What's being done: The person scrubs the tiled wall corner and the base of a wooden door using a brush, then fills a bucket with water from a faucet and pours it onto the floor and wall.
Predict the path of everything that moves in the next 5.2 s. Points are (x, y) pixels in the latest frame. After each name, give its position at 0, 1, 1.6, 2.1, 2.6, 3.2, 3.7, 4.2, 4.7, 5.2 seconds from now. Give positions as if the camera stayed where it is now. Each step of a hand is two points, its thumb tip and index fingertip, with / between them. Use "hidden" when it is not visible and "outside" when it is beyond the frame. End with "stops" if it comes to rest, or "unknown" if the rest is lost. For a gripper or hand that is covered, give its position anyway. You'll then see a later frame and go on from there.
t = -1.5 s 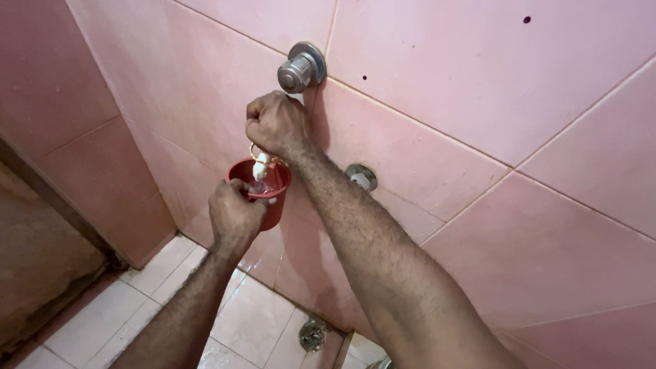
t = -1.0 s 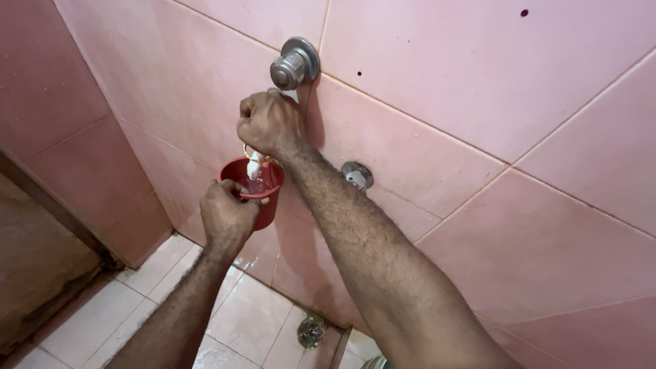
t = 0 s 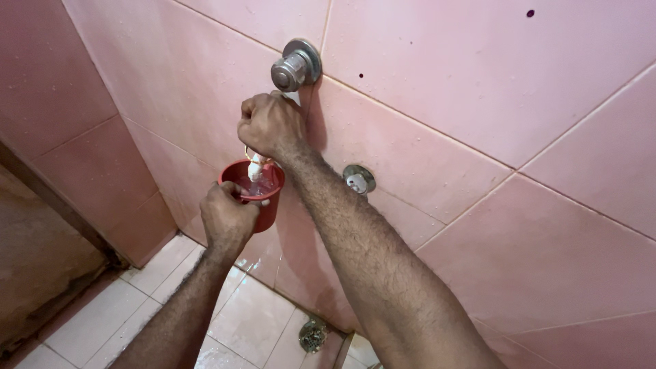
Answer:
red plastic mug: (255, 193) (249, 192) (248, 191) (244, 188) (236, 183) (162, 221) outside outside outside outside
left hand: (259, 198)/(241, 195) (257, 197)/(237, 193) (256, 194)/(234, 191) (252, 191)/(231, 187) (244, 187)/(226, 186) (179, 218)/(159, 223) outside outside outside outside
right hand: (252, 120)/(246, 121) (260, 142)/(250, 126) (221, 135)/(252, 120) (248, 141)/(252, 118) (246, 117)/(251, 114) (145, 174)/(144, 154) outside outside outside outside

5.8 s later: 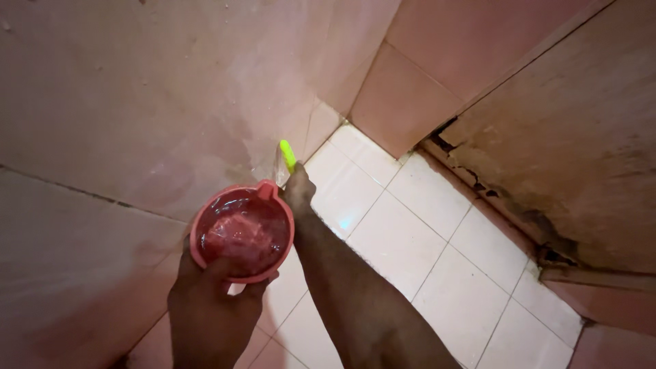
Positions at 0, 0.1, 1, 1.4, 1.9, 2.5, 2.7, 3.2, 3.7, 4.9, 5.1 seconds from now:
red plastic mug: (243, 234) (242, 238) outside hidden hidden hidden hidden hidden hidden hidden hidden
left hand: (274, 273)/(250, 249) (274, 276)/(250, 258) outside unknown
right hand: (281, 164)/(281, 176) (285, 168)/(285, 178) (382, 171)/(360, 187) unknown

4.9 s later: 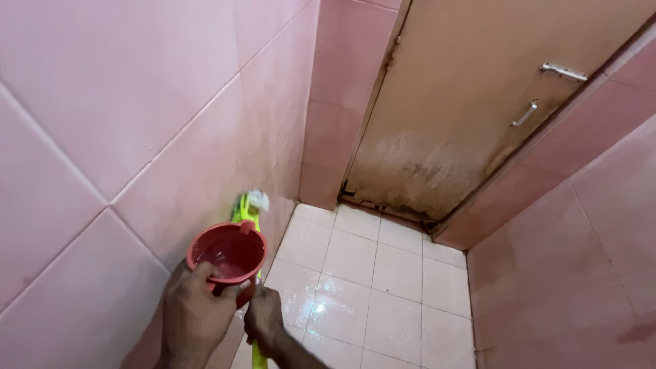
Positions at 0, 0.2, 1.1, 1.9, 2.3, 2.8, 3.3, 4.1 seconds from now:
red plastic mug: (228, 257) (229, 249) (252, 239) (279, 239) (289, 236) (280, 252) (278, 257) (267, 252)
neon green scrub brush: (257, 279) (259, 276) (270, 218) (287, 264) (294, 234) (290, 251) (283, 257) (273, 266)
left hand: (239, 280)/(217, 272) (240, 274)/(221, 263) (256, 264)/(246, 248) (288, 256)/(274, 248) (288, 248)/(282, 239) (283, 245)/(270, 242) (280, 246)/(265, 257) (269, 252)/(255, 247)
right hand: (258, 281)/(245, 304) (259, 277)/(246, 297) (262, 260)/(256, 274) (283, 252)/(276, 260) (290, 236)/(286, 244) (287, 244)/(285, 258) (281, 250)/(278, 265) (271, 259)/(268, 275)

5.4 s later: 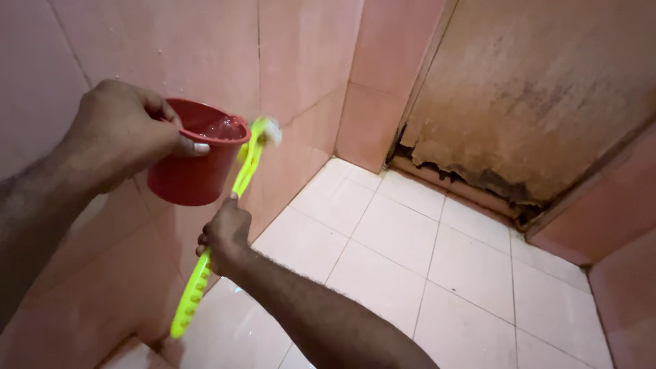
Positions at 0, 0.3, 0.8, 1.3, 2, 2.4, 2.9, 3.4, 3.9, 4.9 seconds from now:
red plastic mug: (198, 153) (188, 171) (191, 175) (204, 181) (261, 185) (274, 180) (273, 193) (269, 194) (266, 196) (238, 193)
neon green scrub brush: (229, 205) (215, 235) (212, 233) (253, 204) (285, 202) (298, 187) (289, 226) (287, 222) (284, 226) (275, 214)
left hand: (200, 149)/(178, 137) (178, 166)/(167, 154) (181, 179)/(165, 167) (197, 181)/(180, 169) (261, 189)/(247, 176) (274, 184)/(263, 173) (271, 201)/(259, 191) (269, 198)/(256, 189) (268, 200)/(254, 185) (243, 193)/(225, 178)
right hand: (236, 196)/(217, 218) (223, 224)/(201, 247) (214, 222)/(194, 245) (257, 196)/(241, 220) (287, 203)/(274, 221) (300, 187)/(283, 203) (292, 217)/(280, 231) (290, 215)/(279, 234) (287, 214)/(276, 229) (278, 205)/(268, 228)

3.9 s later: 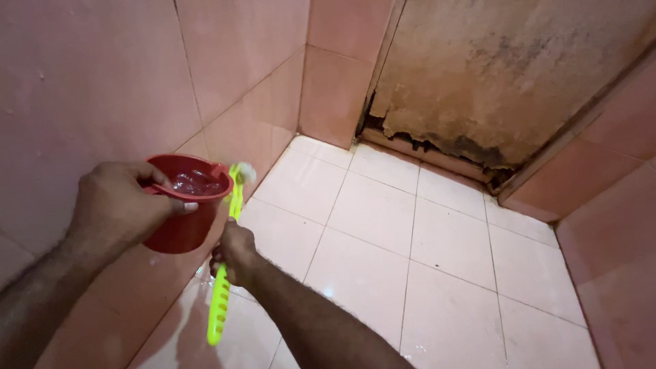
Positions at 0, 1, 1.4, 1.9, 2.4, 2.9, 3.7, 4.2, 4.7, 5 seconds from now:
red plastic mug: (187, 203) (128, 210) (120, 212) (97, 215) (42, 261) (34, 261) (15, 345) (103, 272) (135, 213) (130, 217)
neon green scrub brush: (230, 231) (209, 221) (215, 245) (200, 247) (152, 289) (135, 297) (149, 337) (198, 286) (205, 253) (203, 258)
left hand: (189, 209)/(166, 190) (135, 210)/(103, 190) (128, 210)/(98, 193) (107, 212)/(74, 191) (60, 249)/(32, 225) (43, 253)/(17, 226) (20, 343)/outside (115, 261)/(82, 252) (128, 175)/(83, 180) (121, 179)/(68, 182)
right hand: (232, 215)/(218, 237) (211, 209)/(201, 242) (211, 230)/(199, 252) (205, 230)/(195, 264) (167, 262)/(140, 300) (154, 266)/(126, 297) (149, 331)/(117, 364) (201, 269)/(190, 306) (204, 243)/(205, 279) (203, 247)/(198, 280)

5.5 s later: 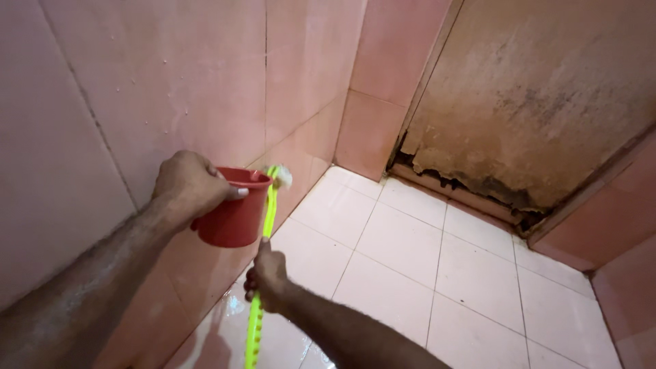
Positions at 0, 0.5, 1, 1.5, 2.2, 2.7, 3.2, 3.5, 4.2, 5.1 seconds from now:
red plastic mug: (234, 207) (228, 203) (232, 210) (256, 216) (281, 235) (308, 243) (341, 243) (349, 238) (362, 198) (399, 200)
neon green scrub brush: (263, 249) (258, 263) (257, 256) (300, 264) (297, 297) (351, 277) (355, 280) (347, 261) (368, 221) (435, 220)
left hand: (241, 194)/(216, 188) (231, 192)/(208, 187) (234, 201)/(213, 197) (258, 213)/(244, 204) (282, 239)/(267, 230) (309, 248)/(295, 237) (341, 245)/(331, 237) (349, 242)/(336, 234) (369, 196)/(358, 182) (408, 211)/(394, 196)
right hand: (268, 240)/(260, 265) (262, 245)/(250, 263) (261, 243)/(249, 270) (289, 263)/(295, 269) (314, 315)/(298, 300) (352, 292)/(353, 270) (358, 289)/(358, 269) (344, 269)/(345, 260) (363, 222)/(370, 219) (427, 224)/(431, 225)

